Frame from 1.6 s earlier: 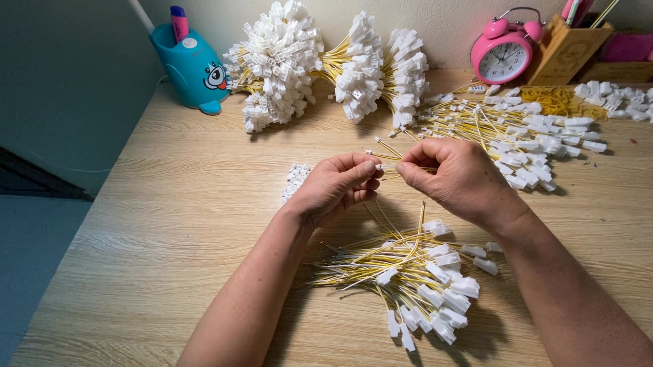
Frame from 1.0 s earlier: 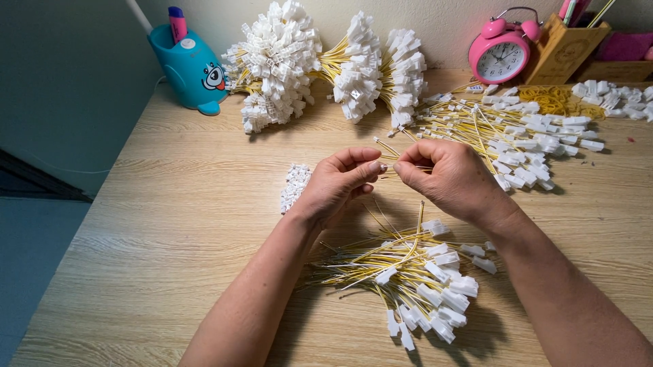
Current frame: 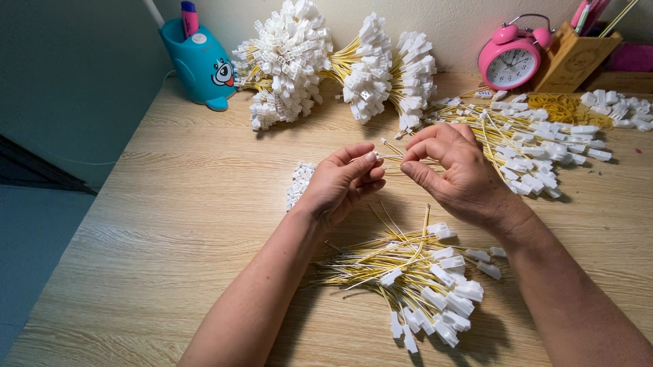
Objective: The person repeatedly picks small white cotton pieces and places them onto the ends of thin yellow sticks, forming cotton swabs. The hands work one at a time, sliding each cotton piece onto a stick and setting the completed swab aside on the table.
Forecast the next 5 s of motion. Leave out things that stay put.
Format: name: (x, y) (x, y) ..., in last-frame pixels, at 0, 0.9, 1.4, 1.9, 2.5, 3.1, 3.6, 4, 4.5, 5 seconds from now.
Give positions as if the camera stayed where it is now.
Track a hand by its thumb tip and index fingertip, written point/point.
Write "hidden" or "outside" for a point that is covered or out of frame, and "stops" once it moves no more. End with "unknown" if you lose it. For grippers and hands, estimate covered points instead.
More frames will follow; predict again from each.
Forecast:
yellow wire with white plug: (420, 161) (429, 165) (427, 170) (425, 170) (414, 166) (395, 156) stops
yellow wire with white plug: hidden hidden hidden hidden (404, 233) (397, 224) (395, 209) (405, 173) (394, 156) (398, 158)
small white tip piece: (379, 156) (387, 163) (388, 167) (389, 166) (382, 159) (358, 154) stops
left hand: (371, 154)/(371, 147) (378, 160)/(379, 153) (380, 162)/(380, 155) (380, 162)/(380, 154) (370, 156)/(371, 143) (378, 167)/(382, 159) (363, 171)/(367, 165) (348, 154)/(374, 158) (346, 157)/(354, 152) (350, 163)/(356, 154)
right hand: (402, 165)/(405, 165) (405, 163)/(410, 164) (400, 164)/(409, 169) (398, 166)/(402, 167) (422, 161)/(418, 148) (426, 227)/(425, 220) (437, 198)/(436, 197) (443, 174)/(435, 169) (441, 160)/(437, 150) (443, 161)/(439, 147)

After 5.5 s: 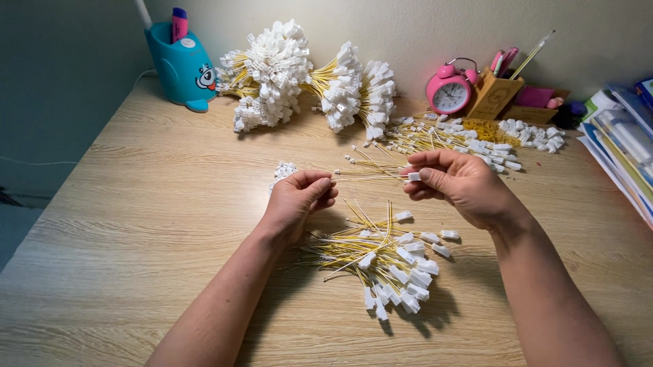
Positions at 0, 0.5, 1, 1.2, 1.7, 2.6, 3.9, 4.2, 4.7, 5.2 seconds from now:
yellow wire with white plug: (374, 179) (377, 184) (369, 189) (370, 187) (375, 187) (374, 193) (381, 181) stops
left hand: (329, 180)/(329, 176) (332, 180)/(327, 171) (343, 184)/(335, 176) (341, 182)/(332, 175) (344, 186)/(334, 177) (297, 197)/(295, 191) (333, 172)/(337, 168) (334, 170)/(339, 171) (336, 169)/(343, 179) (339, 169)/(345, 180)
right hand: (419, 172)/(411, 162) (423, 176)/(410, 172) (353, 186)/(351, 191) (353, 183)/(351, 189) (359, 179)/(358, 185) (363, 188)/(361, 185) (365, 184)/(364, 182) (365, 182)/(365, 182) (368, 180)/(367, 179) (369, 177)/(368, 179)

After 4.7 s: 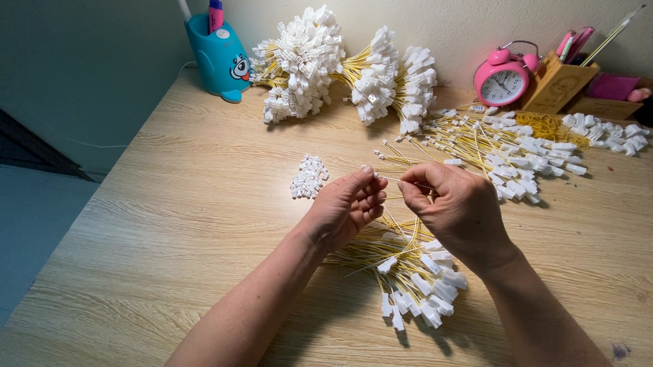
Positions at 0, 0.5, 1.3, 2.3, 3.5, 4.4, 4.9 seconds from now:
small white tip piece: (375, 174) (378, 176) (381, 176) (390, 186) (378, 180) (382, 182) (383, 183)
left hand: (370, 168)/(378, 179) (373, 169)/(380, 181) (375, 171)/(384, 184) (381, 179)/(382, 174) (371, 175)/(371, 171) stops

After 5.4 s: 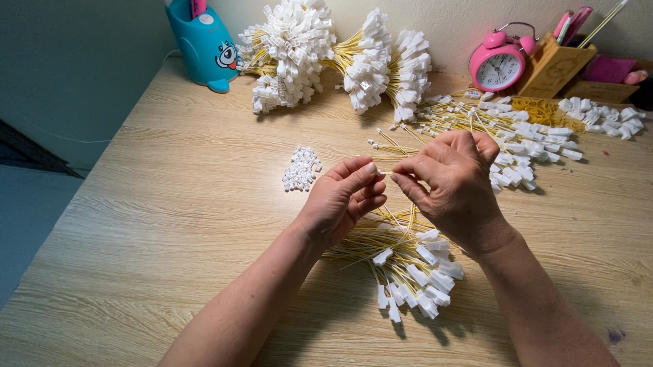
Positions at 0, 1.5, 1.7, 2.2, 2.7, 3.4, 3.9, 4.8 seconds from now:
yellow wire with white plug: (417, 178) (408, 165) (408, 165) (408, 165) (408, 165) (408, 165) (408, 165) hidden
yellow wire with white plug: hidden hidden hidden (397, 234) (407, 178) (401, 154) (392, 160) (407, 173)
left hand: (370, 164)/(370, 162) (374, 186)/(381, 179) (374, 190)/(380, 182) (381, 215)/(399, 222) (373, 174)/(390, 165) (375, 154)/(379, 160) (349, 146)/(359, 149) (376, 162)/(383, 160)
right hand: (392, 171)/(400, 173) (407, 216)/(405, 214) (395, 229)/(398, 229) (410, 236)/(419, 237) (446, 177)/(450, 191) (425, 158)/(420, 165) (429, 163)/(423, 167) (394, 169)/(396, 175)

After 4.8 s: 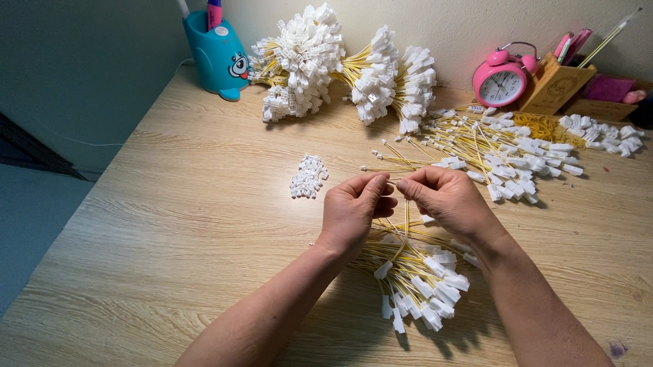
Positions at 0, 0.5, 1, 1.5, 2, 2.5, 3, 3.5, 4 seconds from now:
yellow wire with white plug: (412, 187) (415, 186) (409, 181) (397, 181) (396, 182) (392, 183) stops
left hand: (383, 176)/(389, 174) (381, 174)/(383, 172) (376, 171)/(378, 171) (357, 162)/(362, 163) (365, 165)/(367, 167) (304, 146)/(307, 138) (325, 179)/(323, 174) (324, 183)/(327, 178) (336, 189)/(331, 187)
right hand: (400, 182)/(401, 188) (403, 180)/(404, 189) (394, 177)/(396, 178) (387, 175)/(386, 180) (383, 177)/(384, 181) (384, 176)/(381, 176) (382, 177)/(380, 180) (383, 177)/(380, 178) (377, 183)/(375, 185)

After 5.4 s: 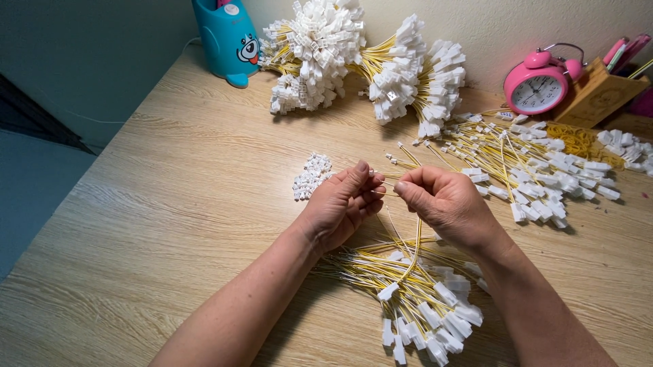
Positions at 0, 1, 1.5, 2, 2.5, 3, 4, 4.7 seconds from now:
small white tip piece: (371, 172) (378, 176) (381, 179) (382, 180) (382, 177) (381, 176) (386, 180) (386, 179)
left hand: (365, 164)/(373, 175) (372, 169)/(378, 182) (378, 171)/(379, 183) (376, 167)/(385, 176) (376, 170)/(384, 176) (375, 170)/(383, 177) (379, 174)/(389, 180) (380, 175)/(389, 179)

